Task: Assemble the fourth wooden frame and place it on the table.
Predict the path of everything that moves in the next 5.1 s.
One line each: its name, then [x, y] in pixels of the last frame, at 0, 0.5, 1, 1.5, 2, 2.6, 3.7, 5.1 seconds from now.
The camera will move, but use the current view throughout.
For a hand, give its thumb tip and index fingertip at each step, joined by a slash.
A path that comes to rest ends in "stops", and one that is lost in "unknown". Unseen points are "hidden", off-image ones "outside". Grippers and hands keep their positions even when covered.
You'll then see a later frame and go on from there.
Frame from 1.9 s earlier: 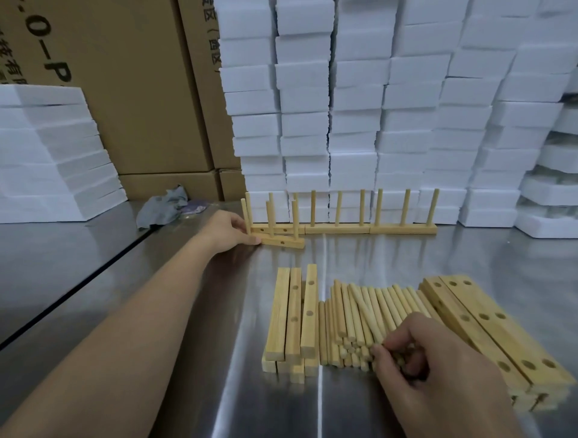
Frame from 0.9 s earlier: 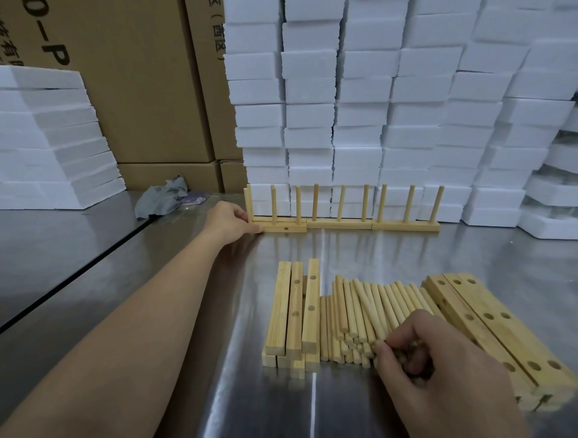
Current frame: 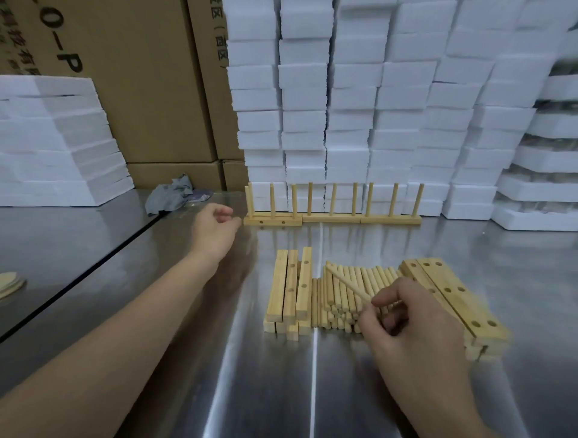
wooden bar with three holes: [304, 281] [304, 281] [304, 281] [304, 281] [304, 281] [304, 281] [304, 281] [347, 325]
wooden dowel: [350, 284] [342, 324] [350, 322] [356, 325] [363, 322] [361, 337] [354, 324] [440, 300]
left hand: [238, 217]/[233, 211] [311, 300]/[320, 302] [321, 333]/[317, 307] [321, 341]/[319, 305] [322, 336]/[317, 297] [329, 350]/[326, 324] [311, 328]/[315, 316] [296, 302]/[302, 278]
right hand: [359, 311]/[376, 313] [371, 333]/[369, 318] [376, 333]/[384, 314] [379, 339]/[394, 327] [384, 342]/[402, 341] [386, 354]/[396, 338] [389, 340]/[393, 322] [472, 300]/[466, 312]

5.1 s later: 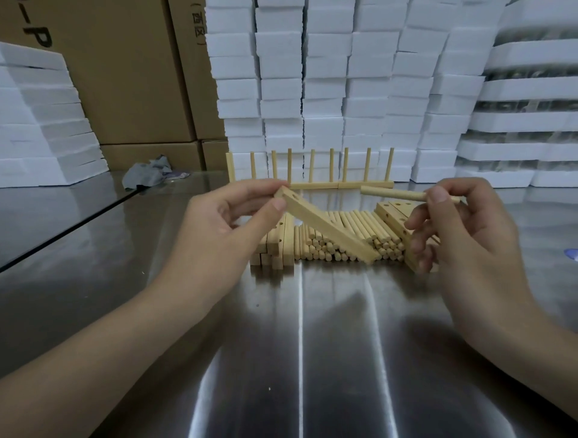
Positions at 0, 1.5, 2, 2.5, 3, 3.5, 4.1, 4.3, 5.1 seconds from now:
wooden bar with three holes: [327, 226] [370, 314] [367, 320] stops
wooden dowel: [408, 195] [341, 268] [344, 273] [339, 274] [340, 272] [345, 275] stops
left hand: [280, 206]/[284, 185] [331, 316]/[330, 305] [347, 324]/[333, 307] [343, 324]/[325, 307] [353, 222]/[384, 227] [355, 233]/[383, 224] [351, 235]/[384, 233] [351, 235]/[385, 236] [349, 234]/[391, 238]
right hand: [434, 191]/[430, 199] [338, 248]/[327, 238] [327, 277]/[330, 273] [321, 276]/[327, 282] [325, 272]/[324, 276] [331, 275]/[330, 266] [329, 277]/[328, 270] stops

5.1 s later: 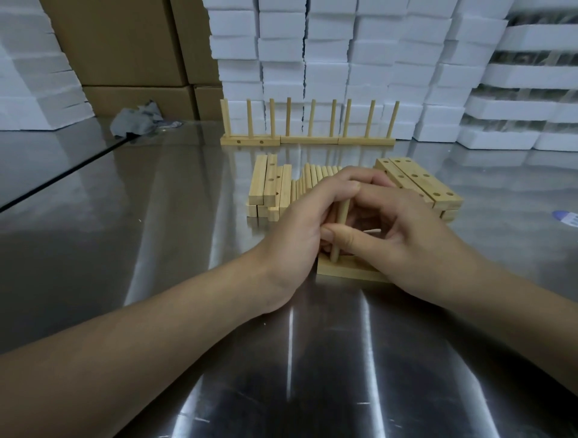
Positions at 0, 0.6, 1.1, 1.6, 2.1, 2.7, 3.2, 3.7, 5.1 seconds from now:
left hand: [347, 186]/[389, 191] [343, 182]/[382, 191] [338, 185]/[386, 178] [341, 186]/[385, 187] [349, 271]/[359, 221] unknown
right hand: [324, 230]/[323, 226] [335, 211]/[325, 205] [331, 214]/[323, 212] [334, 218]/[324, 216] [326, 229]/[325, 234] unknown

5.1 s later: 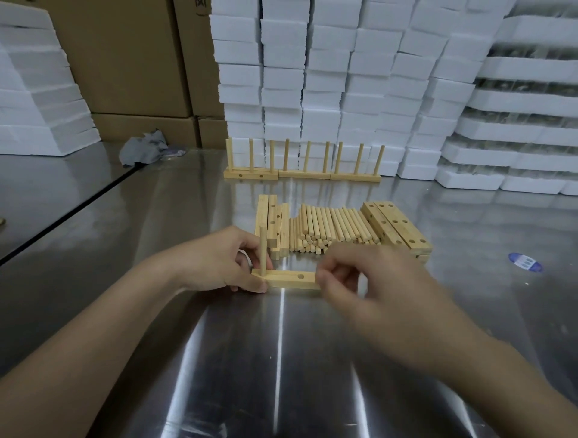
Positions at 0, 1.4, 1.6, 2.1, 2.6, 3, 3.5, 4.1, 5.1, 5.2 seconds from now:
wooden bar with three holes: hidden [303, 281] [303, 281] [303, 281] [303, 281] [303, 281] [303, 281] [303, 281] [297, 276] [286, 274]
wooden dowel: hidden [265, 251] [265, 251] [265, 251] [265, 251] [265, 251] [265, 251] [265, 251] [262, 227] hidden
wooden dowel: hidden [323, 216] [312, 221] [312, 219] [309, 215] [314, 211] [319, 237] [308, 251] [299, 257] [286, 255]

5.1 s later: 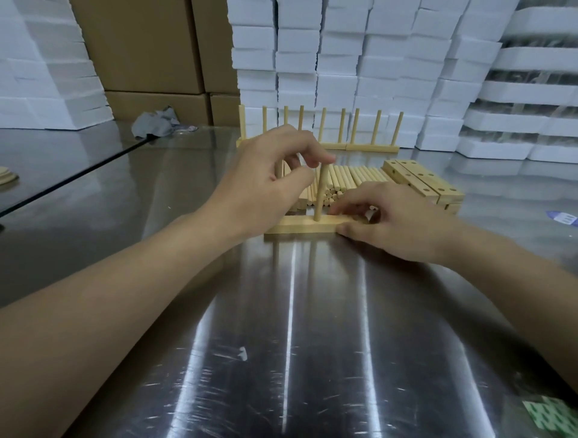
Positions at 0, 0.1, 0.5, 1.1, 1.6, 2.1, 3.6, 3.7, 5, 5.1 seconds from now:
wooden bar with three holes: [316, 225] [304, 223] [301, 227] [301, 227] [301, 227] [301, 227] [301, 227] [301, 227] [310, 226] [311, 226]
wooden dowel: [279, 172] hidden hidden hidden hidden hidden hidden hidden [271, 206] [271, 206]
wooden dowel: [321, 192] [307, 191] [300, 193] [301, 194] [299, 194] [298, 196] [308, 197] stops
wooden dowel: hidden hidden hidden hidden hidden [334, 163] [357, 194] stops
left hand: [303, 169]/[329, 165] [295, 159]/[315, 163] [291, 158]/[304, 165] [291, 161]/[301, 169] [290, 158]/[301, 168] [294, 159]/[306, 166] [316, 155]/[321, 151] [318, 157]/[321, 153] [283, 149]/[306, 170] [282, 150]/[306, 171]
right hand: [338, 224]/[328, 214] [327, 225]/[314, 211] [334, 178]/[330, 175] [304, 203]/[299, 201] [322, 205]/[299, 205] [351, 147]/[352, 145] [348, 178]/[345, 183] [345, 179]/[342, 187] [334, 211]/[363, 217] [333, 211]/[361, 218]

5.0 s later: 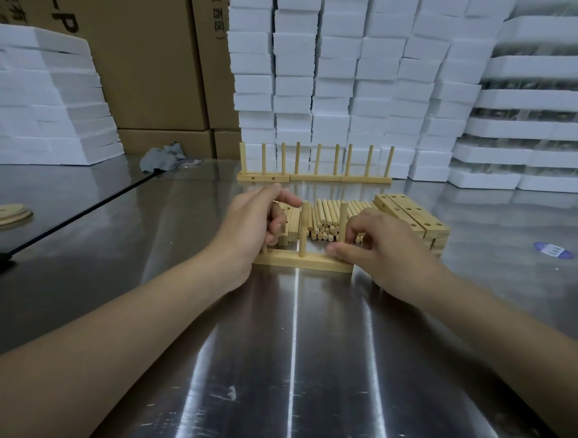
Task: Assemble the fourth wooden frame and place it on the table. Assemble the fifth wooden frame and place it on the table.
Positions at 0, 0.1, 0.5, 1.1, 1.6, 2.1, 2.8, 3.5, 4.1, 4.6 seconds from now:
wooden bar with three holes: [303, 261] [303, 261] [302, 261] [304, 261] [316, 187] [329, 176] [316, 180] stops
wooden dowel: [266, 242] [266, 242] [266, 235] [265, 227] [288, 149] [307, 158] [298, 162] [298, 161] [295, 156] [295, 156]
wooden dowel: [303, 230] [304, 230] [304, 231] [305, 230] [330, 153] [331, 158] [318, 163] [318, 163] [315, 158] [315, 158]
wooden dowel: [343, 228] [345, 229] [345, 232] [346, 233] [370, 158] [354, 159] [340, 165] [341, 164] [336, 158] [336, 158]
left hand: [277, 190]/[297, 208] [275, 190]/[298, 210] [277, 189]/[296, 213] [271, 196]/[296, 218] [207, 167]/[233, 185] [223, 175]/[241, 194] [224, 176]/[242, 194] [228, 176]/[243, 196] [251, 188]/[256, 199] [290, 215]/[288, 190]
right hand: [325, 247]/[352, 253] [324, 247]/[351, 253] [330, 230]/[335, 213] [332, 227]/[341, 227] [353, 164]/[353, 167] [348, 162]/[355, 169] [335, 169]/[340, 172] [342, 171]/[342, 173] [338, 150]/[345, 154] [413, 183]/[410, 184]

